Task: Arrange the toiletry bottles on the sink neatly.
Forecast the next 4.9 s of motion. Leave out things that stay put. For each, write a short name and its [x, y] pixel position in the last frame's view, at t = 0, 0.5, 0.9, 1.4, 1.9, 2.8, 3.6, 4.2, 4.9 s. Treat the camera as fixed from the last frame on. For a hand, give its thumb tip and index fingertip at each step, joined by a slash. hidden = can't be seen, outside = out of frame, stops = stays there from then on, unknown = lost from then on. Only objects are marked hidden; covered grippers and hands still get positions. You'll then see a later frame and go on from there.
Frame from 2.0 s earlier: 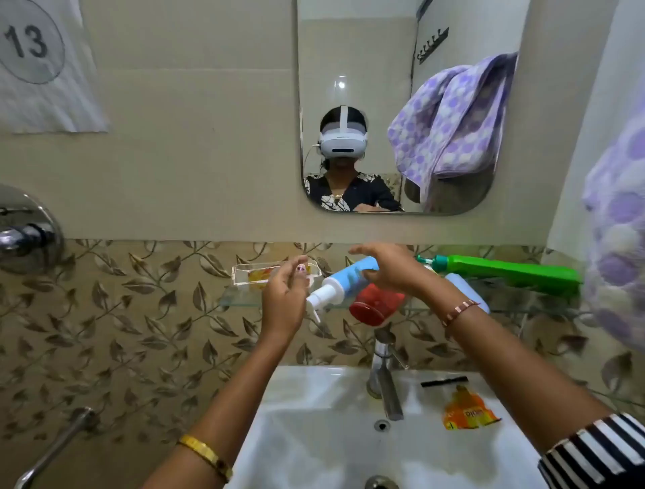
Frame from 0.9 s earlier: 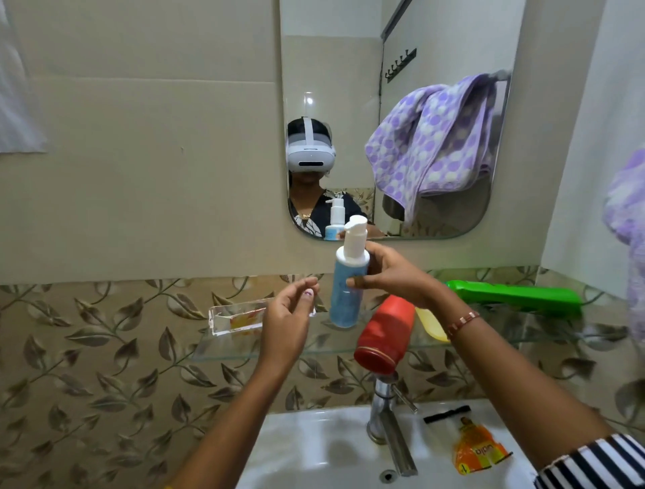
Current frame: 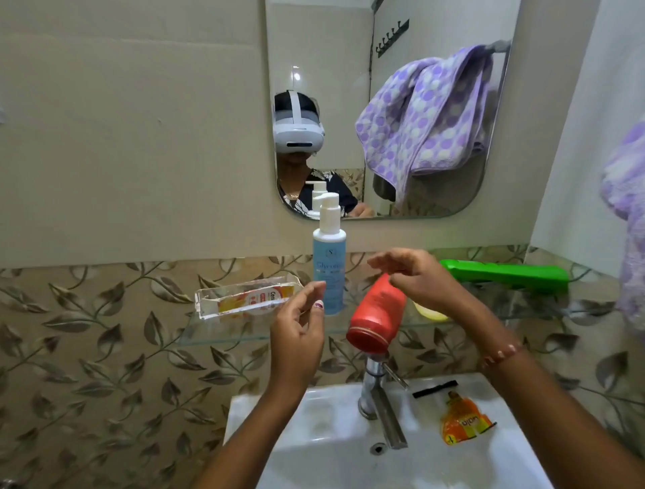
red lotion bottle: [378, 313] [376, 312] [392, 262] [385, 257] [376, 255] stops
green pump shampoo bottle: [499, 274] [499, 274] [499, 274] [499, 274] [499, 274] [490, 272] [505, 238] [522, 238] [540, 230]
left hand: [318, 304]/[326, 278] [342, 320]/[354, 302] [366, 290]/[373, 260] [382, 306]/[368, 266] [379, 307]/[360, 267] [446, 275]/[456, 251] [478, 268]/[476, 246] [498, 276]/[499, 250] [459, 274]/[470, 251]
right hand: [387, 278]/[366, 260] [383, 338]/[368, 292] [389, 265]/[390, 243] [386, 270]/[388, 251] [381, 282]/[384, 265] [483, 289]/[477, 256] [496, 232]/[496, 223] [518, 265]/[525, 248] [495, 299]/[515, 267]

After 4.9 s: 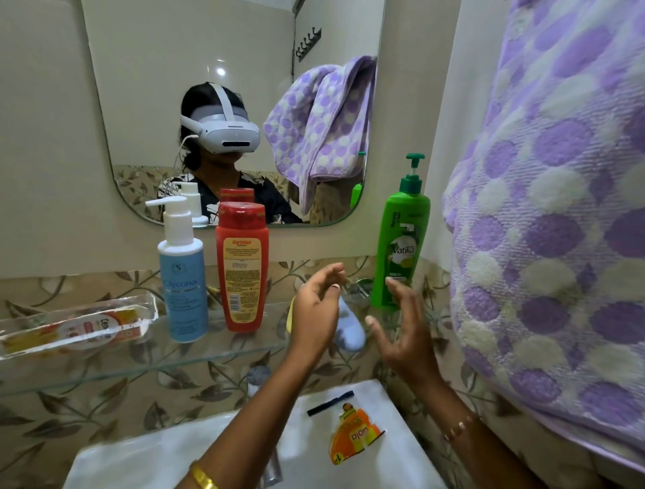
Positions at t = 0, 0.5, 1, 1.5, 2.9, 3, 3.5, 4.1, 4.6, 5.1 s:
small pale blue bottle: [348, 326] [349, 309] [367, 280] [362, 279] [365, 271] [365, 271] [365, 271] [360, 279] [347, 278] [346, 280]
small yellow bottle: [291, 318] [291, 318] [291, 318] [291, 318] [302, 287] [305, 286] [299, 282] [304, 284] [313, 283] [312, 285]
left hand: [332, 287]/[343, 262] [314, 298]/[329, 280] [352, 300]/[357, 278] [311, 300]/[321, 274] [305, 305]/[295, 273] [305, 307]/[298, 272] [311, 302]/[293, 268] [312, 304]/[291, 271] [317, 305]/[299, 272] [313, 308]/[298, 278]
right hand: [364, 312]/[385, 278] [349, 318]/[348, 296] [357, 269]/[370, 254] [351, 289]/[357, 277] [309, 270]/[316, 265] [311, 270]/[318, 265] [297, 258]/[309, 273] [351, 288]/[363, 288] [337, 297]/[349, 293] [346, 305]/[362, 288]

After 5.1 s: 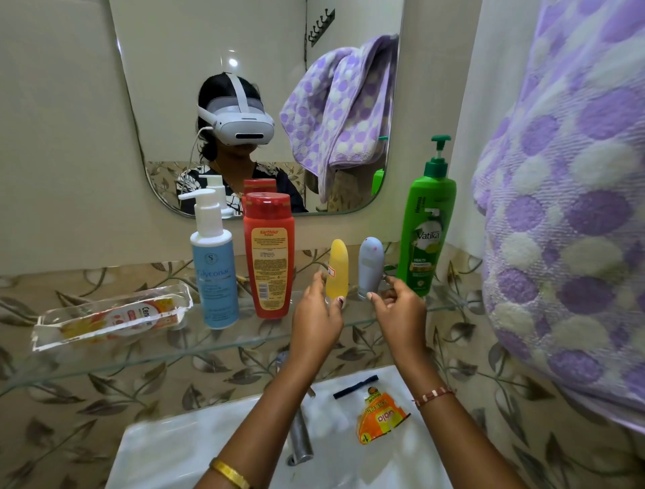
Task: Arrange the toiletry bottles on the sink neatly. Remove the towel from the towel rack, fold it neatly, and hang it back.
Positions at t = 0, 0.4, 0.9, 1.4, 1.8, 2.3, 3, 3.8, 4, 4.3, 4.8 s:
purple polka-dot towel: [566, 207] [566, 207] [566, 207] [566, 207] [566, 207] [566, 207] hidden outside outside outside hidden
left hand: [338, 294]/[322, 266] [332, 316]/[318, 276] [331, 329]/[340, 300] [346, 307]/[367, 277] unknown
right hand: [370, 291]/[386, 274] [382, 310]/[386, 291] [374, 328]/[377, 315] [412, 299]/[421, 270] unknown

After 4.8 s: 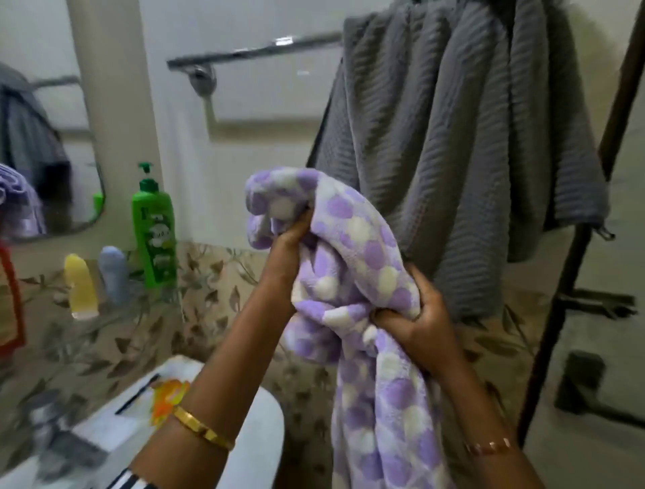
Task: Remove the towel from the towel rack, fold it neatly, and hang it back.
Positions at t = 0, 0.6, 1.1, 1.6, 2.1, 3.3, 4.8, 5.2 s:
purple polka-dot towel: [353, 313] [386, 468] outside outside outside outside outside outside
right hand: [372, 314]/[374, 273] [481, 433]/[473, 421] [432, 469]/[430, 454] outside outside outside outside outside

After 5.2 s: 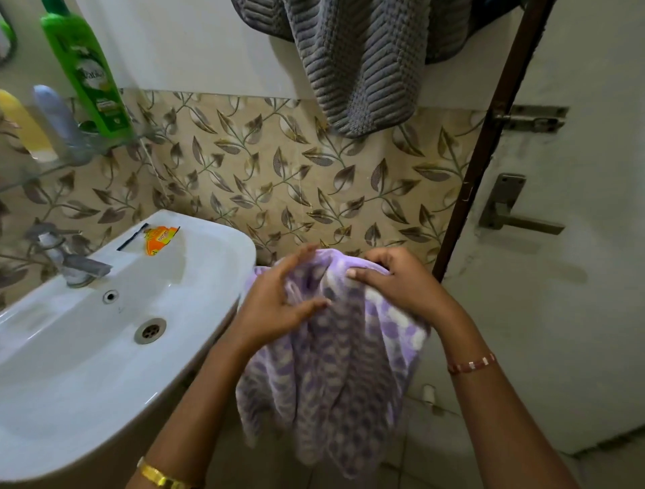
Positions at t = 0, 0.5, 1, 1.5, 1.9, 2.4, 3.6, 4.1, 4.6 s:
purple polka-dot towel: [333, 353] [323, 360] [328, 369] [311, 361] [316, 361] [288, 320] [321, 301] [300, 313] [275, 298]
left hand: [329, 301]/[322, 246] [317, 275]/[319, 267] [253, 247]/[253, 282] [313, 269]/[313, 259] [315, 279]/[318, 256] [237, 209]/[234, 186] [222, 195]/[228, 195] [245, 189]/[251, 193] [254, 169]/[254, 169]
right hand: [345, 271]/[362, 284] [347, 293]/[350, 285] [360, 267]/[368, 267] [319, 285]/[324, 279] [311, 275]/[319, 270] [371, 299]/[374, 297] [403, 178]/[418, 180] [390, 181]/[393, 186] [282, 274]/[283, 258]

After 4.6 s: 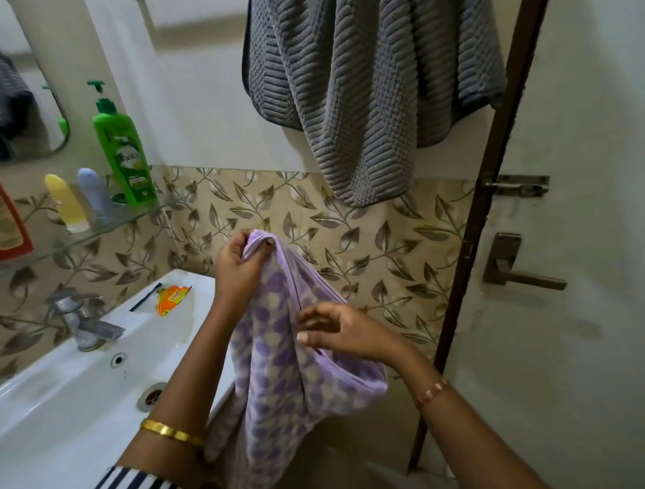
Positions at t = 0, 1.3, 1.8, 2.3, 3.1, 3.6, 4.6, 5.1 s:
purple polka-dot towel: [287, 363] [333, 332] [333, 333] [350, 311] [304, 294] [301, 234] outside [189, 13]
left hand: [269, 239]/[269, 240] [256, 243]/[253, 274] [246, 215]/[263, 228] [334, 190]/[328, 184] [280, 218]/[271, 190] [289, 236]/[279, 209] outside outside
right hand: [295, 339]/[295, 322] [381, 248]/[379, 245] [399, 209]/[400, 215] [327, 163]/[328, 181] [322, 192]/[336, 176] [291, 126]/[358, 61] outside outside

